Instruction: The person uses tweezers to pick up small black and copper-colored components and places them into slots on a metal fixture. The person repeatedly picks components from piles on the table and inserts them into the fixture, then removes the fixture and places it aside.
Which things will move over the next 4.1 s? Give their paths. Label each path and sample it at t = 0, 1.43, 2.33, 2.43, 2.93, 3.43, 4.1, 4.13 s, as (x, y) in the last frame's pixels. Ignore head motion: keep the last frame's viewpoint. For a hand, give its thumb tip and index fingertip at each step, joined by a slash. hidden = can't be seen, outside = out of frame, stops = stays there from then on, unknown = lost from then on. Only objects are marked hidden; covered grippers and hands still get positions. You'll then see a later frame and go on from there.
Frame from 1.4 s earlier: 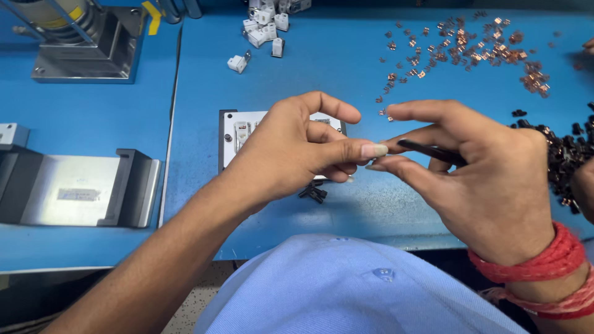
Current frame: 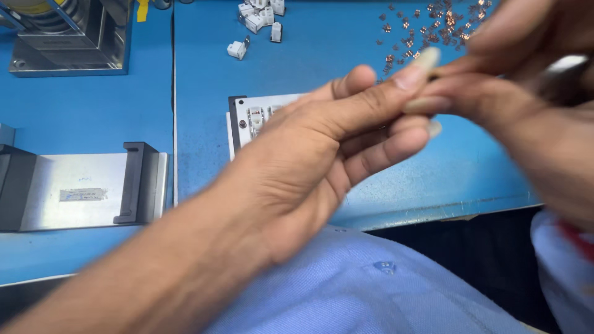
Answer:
black tweezers: (552, 74) hidden (459, 85) (473, 83) (415, 132) (451, 149) (418, 161) (430, 156)
white plastic housing: (238, 49) (375, 85) (367, 154) (347, 158) (287, 198) (321, 152) (353, 160) (353, 159)
small black plastic plunger: (433, 76) (385, 55) (388, 118) (379, 114) (345, 147) (376, 163) (371, 154) (373, 154)
left hand: (392, 71)/(381, 93) (409, 36)/(403, 75) (376, 110)/(376, 139) (371, 104)/(373, 133) (320, 148)/(328, 181) (320, 129)/(327, 139) (373, 167)/(369, 150) (370, 167)/(367, 150)
right hand: (438, 86)/(469, 48) (593, 130)/(575, 134) (408, 100)/(415, 94) (419, 103)/(429, 100) (335, 154)/(369, 141) (380, 168)/(399, 157) (397, 169)/(395, 158) (410, 166)/(409, 154)

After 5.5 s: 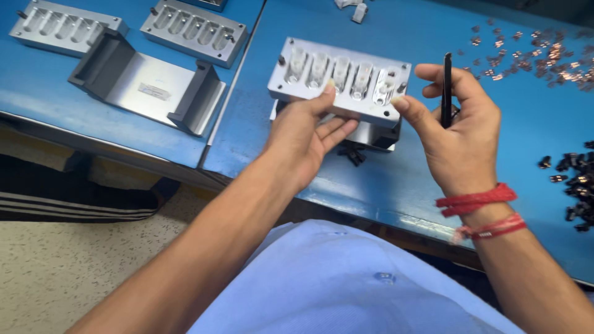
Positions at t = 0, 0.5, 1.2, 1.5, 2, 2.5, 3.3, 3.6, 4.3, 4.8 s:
black tweezers: (446, 91) (304, 54) outside outside (378, 19) (482, 86) (430, 186) (393, 140) (482, 108) (515, 99)
five-slot metal fixture: (340, 82) (197, 53) (161, 54) (130, 59) stops
five-slot metal fixture: (193, 31) (198, 23) (205, 13) outside (337, 87) (352, 87) stops
white plastic housing: (385, 88) (249, 66) (196, 61) (168, 71) stops
white plastic housing: (359, 13) (359, 13) (359, 13) (359, 13) (359, 13) (359, 13) (359, 13) (359, 13) (359, 13) (373, 4)
small black plastic plunger: hidden hidden hidden hidden hidden hidden (352, 147) (339, 136) (410, 116) (470, 99)
left hand: (328, 92)/(331, 89) (185, 69)/(203, 75) (150, 57)/(173, 67) (121, 86)/(156, 115) (272, 154)/(264, 158) (370, 167)/(355, 134) (340, 159)/(345, 146) (329, 131)/(335, 133) (406, 97)/(409, 101) (376, 8)/outside
right hand: (390, 101)/(415, 72) (260, 71)/(282, 37) (195, 39)/outside (261, 35)/outside (324, 126)/(343, 57) (417, 88)/(441, 63) (402, 185)/(405, 176) (357, 135)/(368, 121) (427, 104)/(449, 79) (471, 109)/(480, 100)

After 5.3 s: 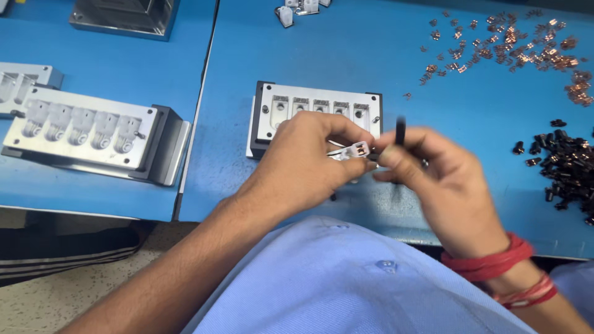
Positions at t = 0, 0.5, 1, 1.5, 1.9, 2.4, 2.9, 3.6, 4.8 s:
black tweezers: (400, 144) (368, 168) (421, 129) (444, 112) (417, 105) (406, 170) (351, 161) (382, 162) (421, 141)
white plastic housing: (353, 151) (313, 157) (269, 97) (270, 115) (275, 114) stops
white plastic housing: hidden hidden hidden hidden hidden hidden hidden (298, 12) (361, 158)
small black plastic plunger: (323, 195) (323, 195) (323, 195) (323, 195) (323, 195) (321, 180) (320, 159) (345, 158) hidden
left hand: (367, 164)/(370, 142) (314, 179)/(326, 157) (271, 119)/(263, 93) (290, 143)/(276, 108) (294, 129)/(275, 92) (325, 185)/(313, 180) (303, 159)/(316, 145) (297, 39)/(300, 8) (375, 171)/(379, 143)
right hand: (380, 165)/(381, 155) (349, 170)/(354, 150) (388, 130)/(400, 112) (424, 113)/(422, 112) (387, 108)/(402, 107) (381, 175)/(385, 164) (322, 167)/(322, 150) (344, 167)/(350, 157) (382, 156)/(384, 155)

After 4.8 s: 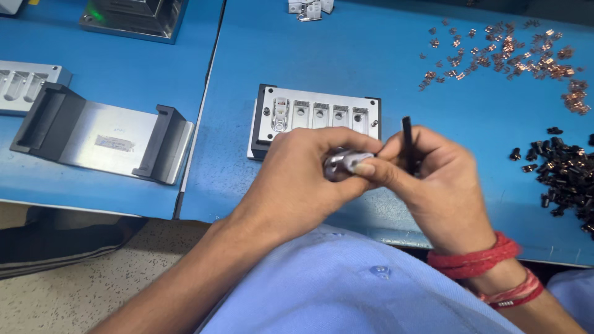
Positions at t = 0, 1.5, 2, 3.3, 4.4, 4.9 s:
black tweezers: (408, 146) (451, 95) (414, 137) (358, 176) (386, 175) (385, 152)
white plastic housing: (350, 162) (288, 122) (289, 116) stops
small black plastic plunger: hidden (322, 186) (322, 186) (330, 170) (347, 159) hidden
left hand: (363, 176)/(368, 148) (305, 131)/(294, 92) (313, 172)/(302, 151) (295, 127)/(297, 121) (338, 166)/(339, 143) (323, 164)/(336, 136)
right hand: (370, 161)/(372, 160) (415, 88)/(427, 98) (390, 139)/(396, 134) (321, 193)/(328, 163) (373, 179)/(371, 165) (364, 152)/(372, 134)

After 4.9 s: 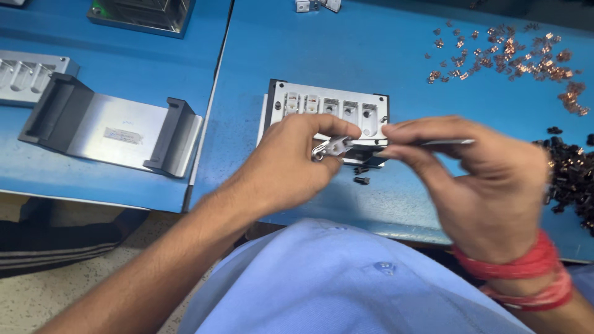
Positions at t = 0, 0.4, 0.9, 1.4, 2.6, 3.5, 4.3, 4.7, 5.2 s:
black tweezers: (413, 142) (469, 132) (458, 104) (464, 89) (418, 96) (438, 143) (479, 141) (454, 83) (473, 98)
white plastic housing: (334, 147) (322, 112) stops
white plastic housing: hidden hidden hidden hidden (304, 91) (342, 145) (333, 104) (344, 111) (344, 111)
small black plastic plunger: hidden (348, 167) (363, 146) (381, 120) (361, 101) hidden hidden hidden hidden
small black plastic plunger: (362, 180) (362, 180) (362, 180) (362, 180) (362, 180) (362, 180) (362, 180) (359, 172) (368, 148)
left hand: (343, 155)/(355, 129) (327, 123)/(320, 89) (351, 198)/(350, 186) (370, 124)/(375, 120) (300, 99)/(313, 55) (347, 160)/(358, 137) (345, 120)/(336, 83) (359, 195)/(358, 165) (365, 153)/(363, 139)
right hand: (391, 142)/(400, 123) (453, 122)/(464, 113) (427, 115)/(435, 110) (431, 104)/(433, 91) (368, 120)/(372, 110) (412, 151)/(427, 134) (464, 130)/(473, 126) (437, 90)/(443, 78) (435, 103)/(441, 94)

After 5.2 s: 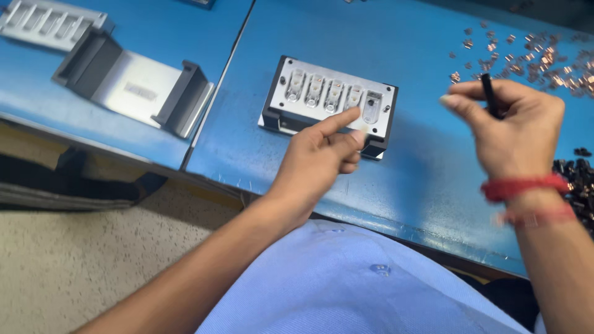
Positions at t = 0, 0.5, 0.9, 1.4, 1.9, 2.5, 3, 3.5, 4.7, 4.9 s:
black tweezers: (490, 96) (415, 116) (449, 117) (516, 73) (510, 51) (452, 1) (442, 8) (444, 44) (411, 78) (386, 92)
white plastic housing: hidden hidden hidden hidden hidden hidden outside (375, 47) (336, 84) (332, 92)
small black plastic plunger: (369, 137) (383, 102) (418, 91) (459, 53) (459, 41) (415, 10) (404, 20) (392, 55) hidden hidden
small copper contact: hidden (376, 87) (422, 64) (471, 38) hidden hidden hidden hidden hidden hidden
left hand: (364, 140)/(366, 126) (366, 82)/(379, 113) (410, 65)/(411, 107) (450, 22)/(447, 69) (459, 9)/(452, 54) outside outside (389, 55)/(396, 36) (340, 102)/(353, 88) (343, 109)/(355, 94)
right hand: (448, 98)/(456, 89) (382, 92)/(395, 60) (421, 83)/(452, 52) (468, 46)/(506, 16) (472, 32)/(495, 12) (421, 4)/outside (408, 12)/(417, 3) (394, 59)/(408, 45) (394, 86)/(402, 64) (369, 90)/(379, 72)

